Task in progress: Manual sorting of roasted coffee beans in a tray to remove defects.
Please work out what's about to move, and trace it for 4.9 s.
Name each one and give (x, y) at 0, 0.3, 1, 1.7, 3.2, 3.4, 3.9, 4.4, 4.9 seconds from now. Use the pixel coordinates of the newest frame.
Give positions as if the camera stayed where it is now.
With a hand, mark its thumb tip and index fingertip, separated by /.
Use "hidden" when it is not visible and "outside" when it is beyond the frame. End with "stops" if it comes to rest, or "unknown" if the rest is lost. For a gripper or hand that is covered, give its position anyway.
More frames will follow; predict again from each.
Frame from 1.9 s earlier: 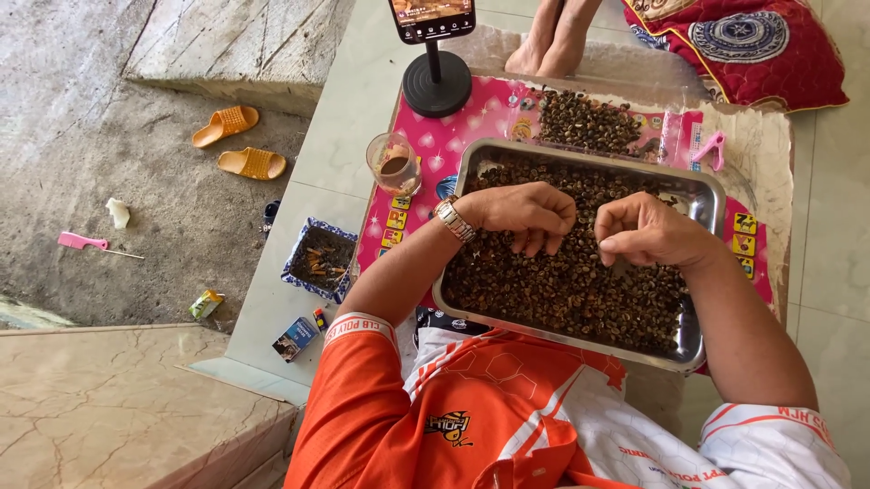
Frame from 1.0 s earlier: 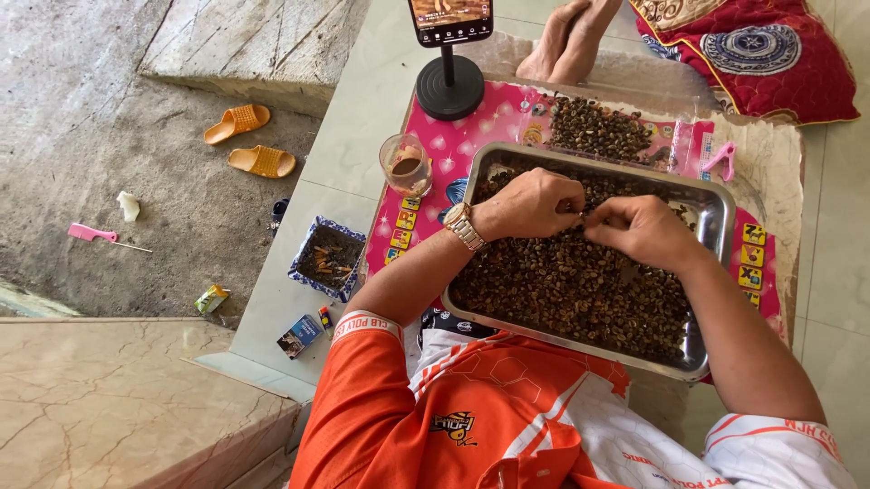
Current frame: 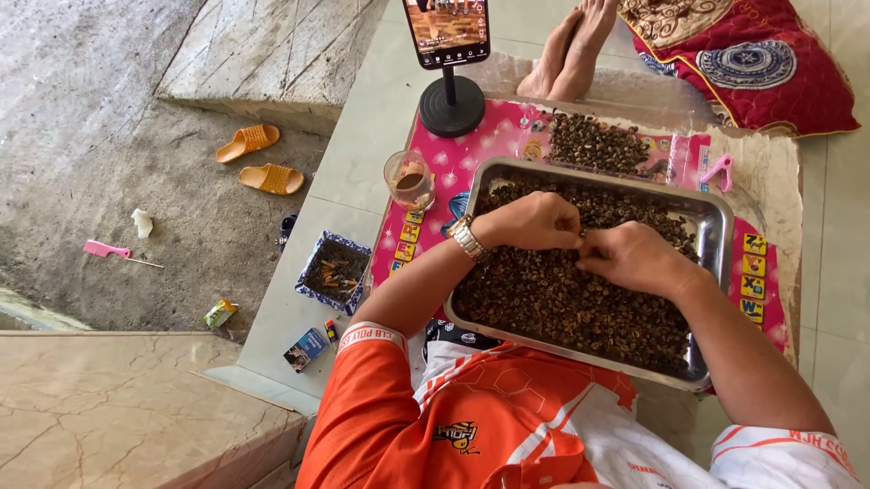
left hand: (577, 237)/(575, 241) (556, 259)/(548, 253) (581, 240)/(559, 242) (576, 238)/(557, 250) (562, 257)/(554, 255) (575, 246)/(567, 248) (576, 224)/(556, 235) (618, 67)/(609, 44) (556, 265)/(546, 255)
right hand: (581, 268)/(592, 263) (586, 251)/(603, 267) (583, 273)/(586, 268) (589, 252)/(590, 263) (594, 244)/(589, 265) (587, 240)/(597, 268) (608, 223)/(606, 242) (667, 85)/(630, 123) (579, 265)/(588, 247)

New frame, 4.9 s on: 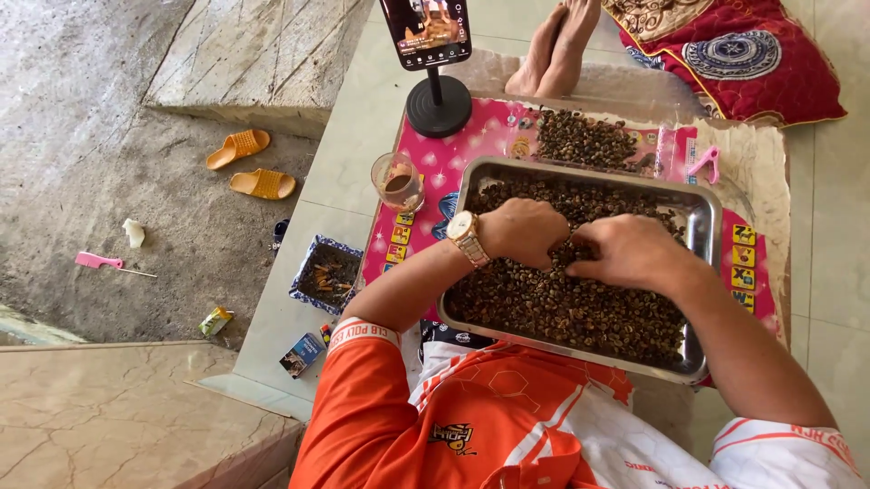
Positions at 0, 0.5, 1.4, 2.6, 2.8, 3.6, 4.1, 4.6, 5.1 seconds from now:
left hand: (546, 262)/(537, 251) (561, 263)/(551, 260) (558, 256)/(550, 250) (575, 217)/(570, 226) (574, 221)/(563, 228) (568, 230)/(562, 234) (575, 240)/(562, 240) (577, 226)/(558, 234) (550, 240)/(544, 239)
right hand: (570, 261)/(579, 242) (578, 257)/(585, 261) (575, 259)/(580, 253) (595, 226)/(593, 235) (624, 213)/(618, 225) (588, 247)/(589, 252) (587, 237)/(591, 232) (581, 249)/(586, 250) (584, 252)/(588, 238)

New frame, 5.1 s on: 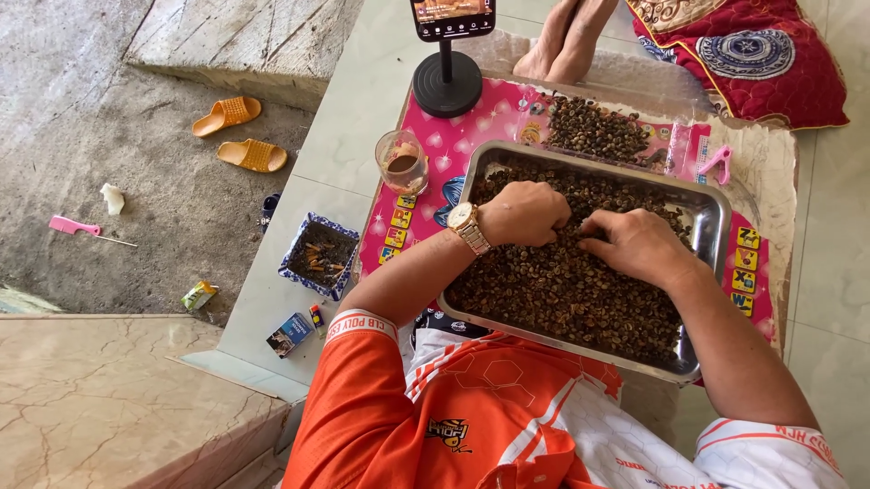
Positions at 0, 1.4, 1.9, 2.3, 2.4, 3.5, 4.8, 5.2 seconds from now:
left hand: (552, 233)/(546, 231) (560, 243)/(548, 239) (586, 207)/(574, 221) (557, 250)/(546, 245) (545, 260)/(535, 255) (542, 255)/(536, 249) (573, 262)/(554, 264) (559, 235)/(553, 232)
right hand: (586, 246)/(591, 233) (593, 239)/(595, 245) (590, 237)/(591, 232) (581, 258)/(585, 250) (579, 256)/(585, 254) (573, 264)/(574, 252) (572, 255)/(580, 257) (571, 265)/(571, 249)

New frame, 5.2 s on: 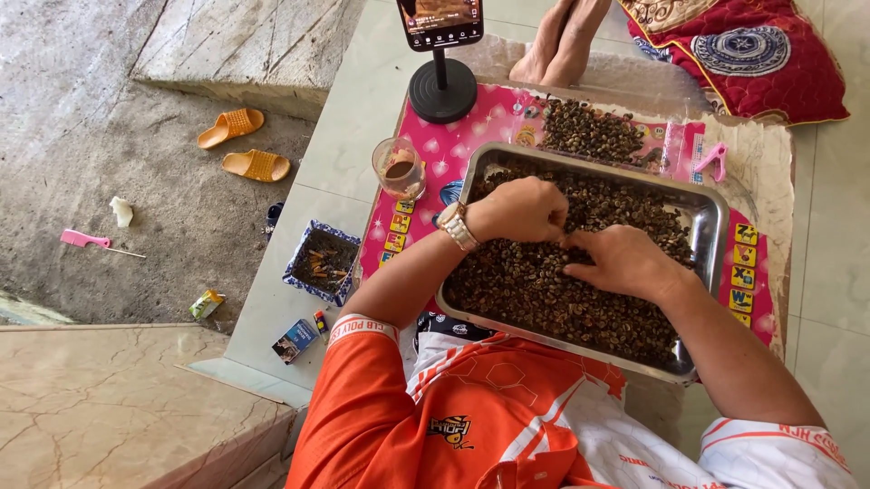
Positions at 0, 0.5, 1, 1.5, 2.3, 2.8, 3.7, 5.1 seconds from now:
left hand: (558, 236)/(552, 233) (575, 237)/(560, 244) (593, 44)/outside (593, 155)/(597, 146) (568, 250)/(560, 249) (565, 222)/(570, 225) (543, 260)/(543, 258) (557, 233)/(560, 244)
right hand: (571, 265)/(571, 249) (618, 213)/(615, 241) (677, 84)/(638, 124) (604, 179)/(616, 156) (578, 244)/(579, 251) (598, 214)/(594, 231) (567, 273)/(569, 260) (608, 238)/(599, 242)

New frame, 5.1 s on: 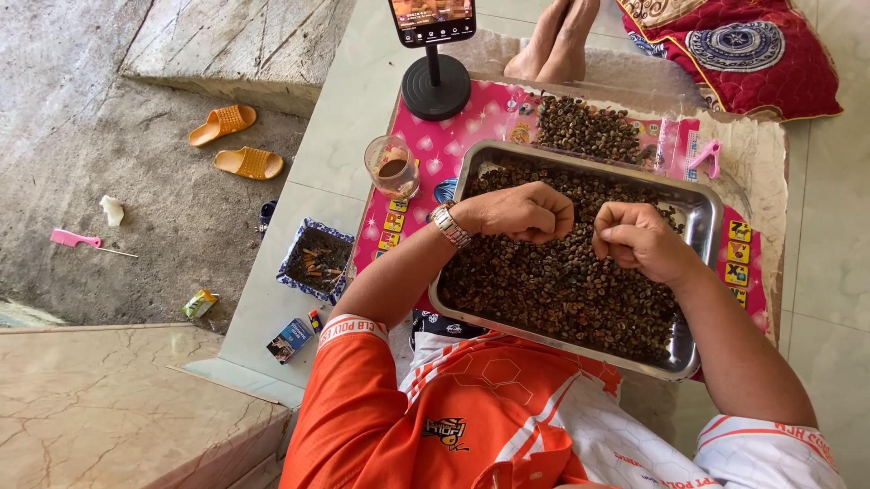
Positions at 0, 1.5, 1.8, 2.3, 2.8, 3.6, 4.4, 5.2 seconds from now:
left hand: (553, 231)/(556, 241) (568, 219)/(566, 232) (558, 254)/(561, 238) (575, 233)/(548, 240) (537, 265)/(532, 255) (543, 267)/(544, 253) (557, 256)/(557, 249) (563, 223)/(560, 233)
right hand: (604, 235)/(594, 239) (574, 261)/(578, 259) (610, 221)/(616, 249) (573, 268)/(578, 262) (569, 268)/(574, 258) (561, 269)/(568, 253) (572, 278)/(574, 266) (618, 225)/(616, 228)

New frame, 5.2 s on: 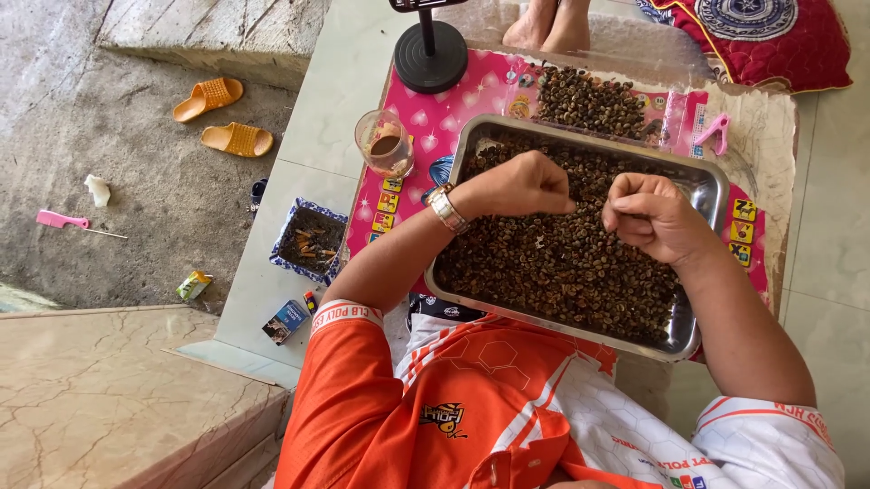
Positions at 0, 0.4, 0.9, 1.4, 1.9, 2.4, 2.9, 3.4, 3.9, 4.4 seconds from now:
left hand: (563, 201)/(559, 212) (541, 237)/(533, 236) (551, 199)/(549, 201) (548, 231)/(559, 213) (571, 212)/(555, 216) (545, 245)/(548, 233) (564, 182)/(557, 202) (547, 227)/(538, 222) (561, 188)/(550, 194) (559, 242)/(548, 233)
right hand: (620, 202)/(618, 206) (565, 245)/(568, 234) (575, 231)/(576, 233) (572, 223)/(580, 206) (576, 225)/(582, 226) (566, 236)/(571, 223) (576, 221)/(573, 219) (574, 228)/(580, 225) (580, 212)/(578, 223) (570, 242)/(582, 232)

